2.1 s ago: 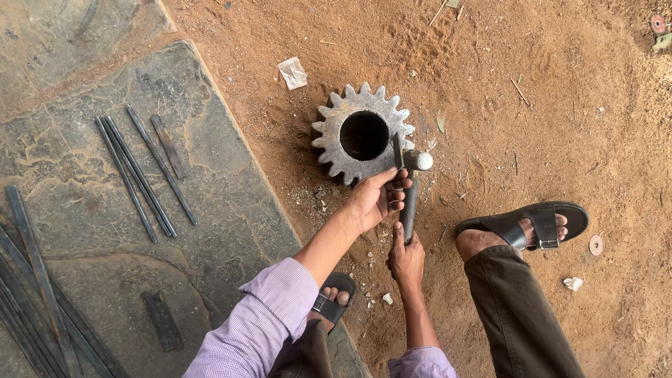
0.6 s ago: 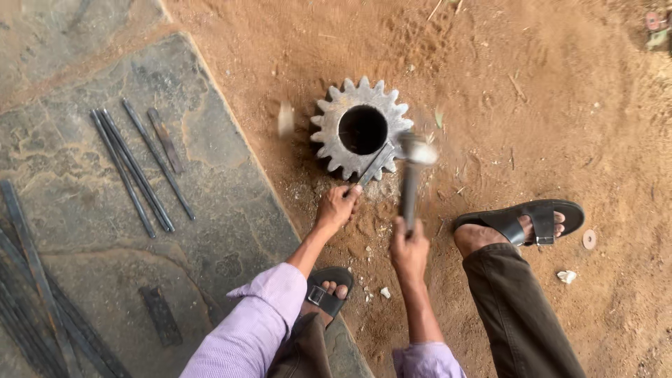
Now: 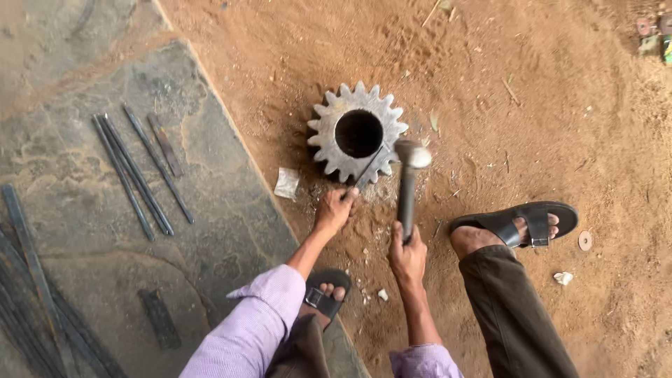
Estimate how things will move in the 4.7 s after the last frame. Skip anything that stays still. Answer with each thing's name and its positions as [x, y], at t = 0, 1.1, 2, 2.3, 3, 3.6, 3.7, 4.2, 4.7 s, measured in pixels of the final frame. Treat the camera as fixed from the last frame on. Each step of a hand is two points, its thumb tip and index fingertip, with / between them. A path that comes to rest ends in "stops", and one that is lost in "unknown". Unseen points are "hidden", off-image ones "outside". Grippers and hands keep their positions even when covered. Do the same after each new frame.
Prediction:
hammer: [407, 189] [406, 192] [412, 186] [422, 177] [440, 179] [393, 191] [395, 191] [395, 193] [395, 197]
short flat metal strip: [365, 169] [393, 161] [372, 157] [373, 154] [362, 156] [364, 149] [367, 151] [385, 155] [390, 151]
left hand: [357, 188]/[356, 205] [372, 151]/[403, 176] [358, 164]/[354, 168] [352, 166]/[349, 171] [344, 166]/[340, 171] [351, 168]/[344, 173] [359, 171]/[356, 177] [374, 153]/[387, 174] [358, 139]/[396, 162]
right hand: [397, 223]/[399, 233] [398, 222]/[398, 241] [396, 222]/[396, 227] [410, 231]/[403, 235] [410, 234]/[408, 227] [383, 231]/[385, 250] stops

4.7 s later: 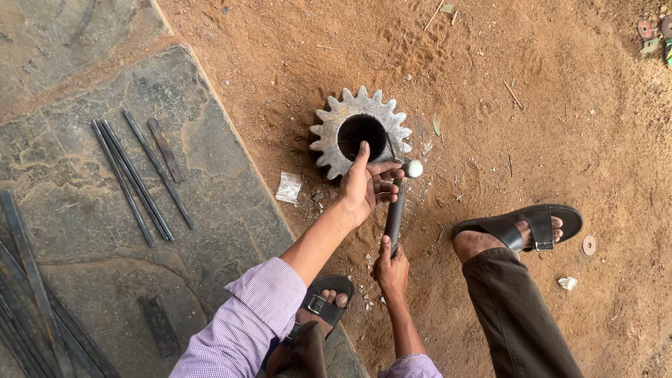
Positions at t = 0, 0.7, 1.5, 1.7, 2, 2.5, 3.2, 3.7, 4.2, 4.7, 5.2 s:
hammer: [397, 201] [398, 200] [416, 179] [410, 188] [407, 190] [410, 193] [412, 194] [412, 193] [412, 194] [413, 191] [425, 195]
short flat metal strip: [393, 155] [385, 158] [377, 155] [375, 155] [392, 164] [406, 160] [406, 161] [403, 157] [401, 157] [379, 173] [382, 174]
left hand: [360, 143]/[399, 166] [387, 171]/[381, 180] [357, 169]/[353, 165] [359, 173]/[354, 174] [391, 180]/[388, 187] [382, 150]/[409, 173] [399, 167]/[407, 178] [400, 169]/[410, 173] [399, 174]/[408, 179] [358, 198]/[371, 203] [369, 190]/[362, 203]
right hand: [387, 238]/[383, 253] [387, 238]/[382, 249] [393, 228]/[399, 239] [394, 235]/[403, 244] [393, 235]/[397, 249] [393, 234]/[394, 247] [394, 234]/[393, 250] [394, 234]/[392, 250] [394, 234]/[393, 250] [397, 236]/[393, 248] [400, 238]/[403, 245]

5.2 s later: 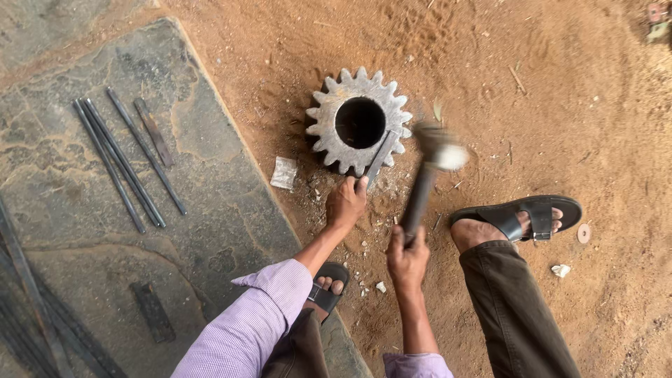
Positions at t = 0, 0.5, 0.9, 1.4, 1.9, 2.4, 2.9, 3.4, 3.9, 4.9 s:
hammer: [423, 182] [408, 173] [406, 161] [404, 169] [404, 177] [406, 178] [405, 179] [406, 176] [424, 191] [400, 186]
short flat metal strip: [379, 160] [376, 157] [371, 160] [371, 158] [395, 145] [398, 144] [397, 144] [388, 134] [389, 138] [382, 151]
left hand: [366, 175]/[359, 189] [365, 172]/[357, 185] [358, 178]/[352, 182] [359, 175]/[354, 186] [390, 153]/[401, 164] [392, 151]/[404, 161] [391, 151]/[402, 162] [371, 159]/[367, 163] [374, 169]/[372, 161] [370, 174]/[375, 185]
right hand: [396, 226]/[399, 232] [395, 226]/[401, 238] [392, 212]/[401, 223] [392, 215]/[398, 231] [389, 219]/[390, 236] [390, 220]/[391, 237] [389, 221]/[390, 236] [392, 219]/[392, 233] [406, 227]/[405, 232] [392, 221]/[394, 235]

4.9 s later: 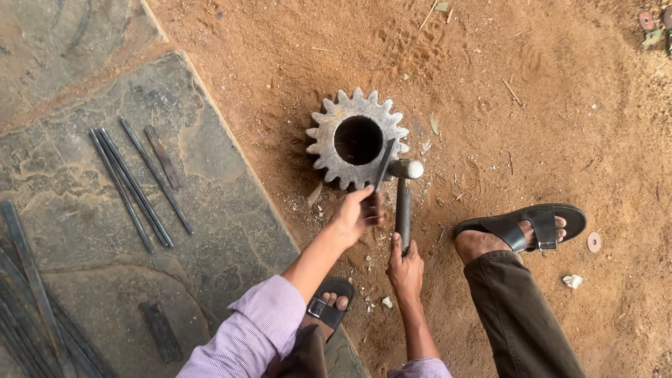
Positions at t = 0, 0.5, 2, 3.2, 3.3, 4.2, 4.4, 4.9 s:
hammer: [403, 200] [406, 203] [405, 198] [437, 182] [455, 185] [403, 195] stops
short flat metal strip: [383, 166] [398, 157] [398, 159] [365, 159] [364, 159] [385, 156] [390, 151] [394, 150]
left hand: [372, 189]/[378, 200] [395, 167]/[408, 174] [377, 151]/[405, 177] [342, 175]/[344, 167] [341, 176]/[343, 168] [381, 165]/[387, 177] [372, 148]/[398, 167] [370, 144]/[404, 166]
right hand: [397, 235]/[400, 249] [398, 236]/[398, 254] [397, 232]/[397, 248] [418, 239]/[411, 239] [424, 246]/[416, 236] [395, 233]/[398, 249] stops

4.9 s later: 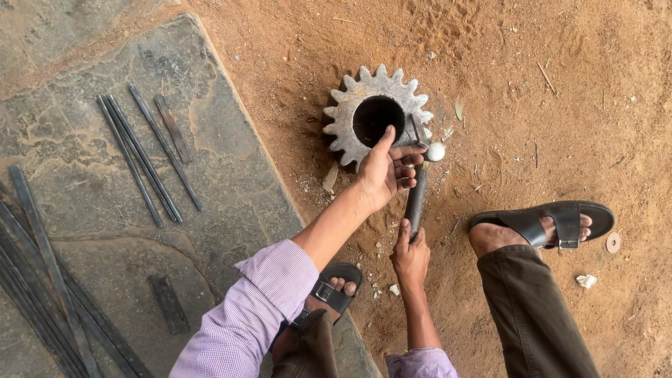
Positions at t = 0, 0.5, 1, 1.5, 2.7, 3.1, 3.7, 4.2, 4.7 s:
hammer: [418, 185] [419, 186] [419, 186] [436, 181] [443, 168] [431, 170] [418, 176] stops
short flat metal strip: [419, 136] [417, 133] [414, 134] [398, 155] [108, 302] stops
short rusty flat metal strip: [173, 129] [173, 129] [173, 129] [173, 129] [181, 130] [263, 163] [396, 160] [413, 148] [402, 138]
left hand: [389, 127]/[422, 152] [413, 147]/[424, 152] [408, 154]/[415, 162] [386, 178]/[384, 195] [213, 142]/[200, 149] [273, 182]/[271, 186] [378, 173]/[385, 183] [397, 155]/[406, 164] [379, 156]/[374, 152]
right hand: [406, 222]/[407, 235] [406, 223]/[405, 236] [405, 223]/[403, 236] [412, 224]/[410, 230] [427, 205]/[433, 224] [415, 210]/[417, 228] [401, 213]/[403, 229] [401, 215]/[401, 235] [406, 221]/[402, 236]

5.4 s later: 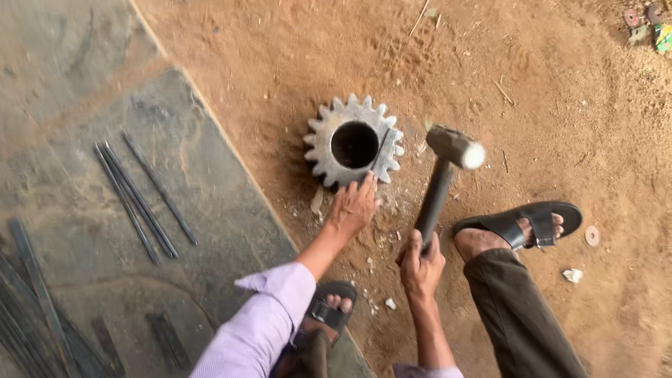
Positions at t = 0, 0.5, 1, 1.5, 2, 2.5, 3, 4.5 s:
hammer: [439, 183] [408, 183] [409, 173] [401, 198] [403, 199] [440, 193] [424, 191] [409, 194]
short rusty flat metal strip: [382, 158] [381, 156] [379, 163] [381, 163] [382, 162] [380, 170] [377, 172] [394, 165]
left hand: [376, 200]/[371, 178] [375, 203]/[370, 181] [361, 197]/[365, 181] [367, 189]/[365, 185] [374, 187]/[370, 191] [376, 195]/[379, 203] [372, 197]/[375, 206] [386, 177]/[396, 187]
right hand: [413, 233]/[410, 242] [398, 225]/[407, 234] [404, 215]/[411, 233] [392, 233]/[391, 250] [393, 235]/[392, 252] [414, 246]/[410, 248] [406, 233]/[411, 244] [400, 232]/[398, 247]

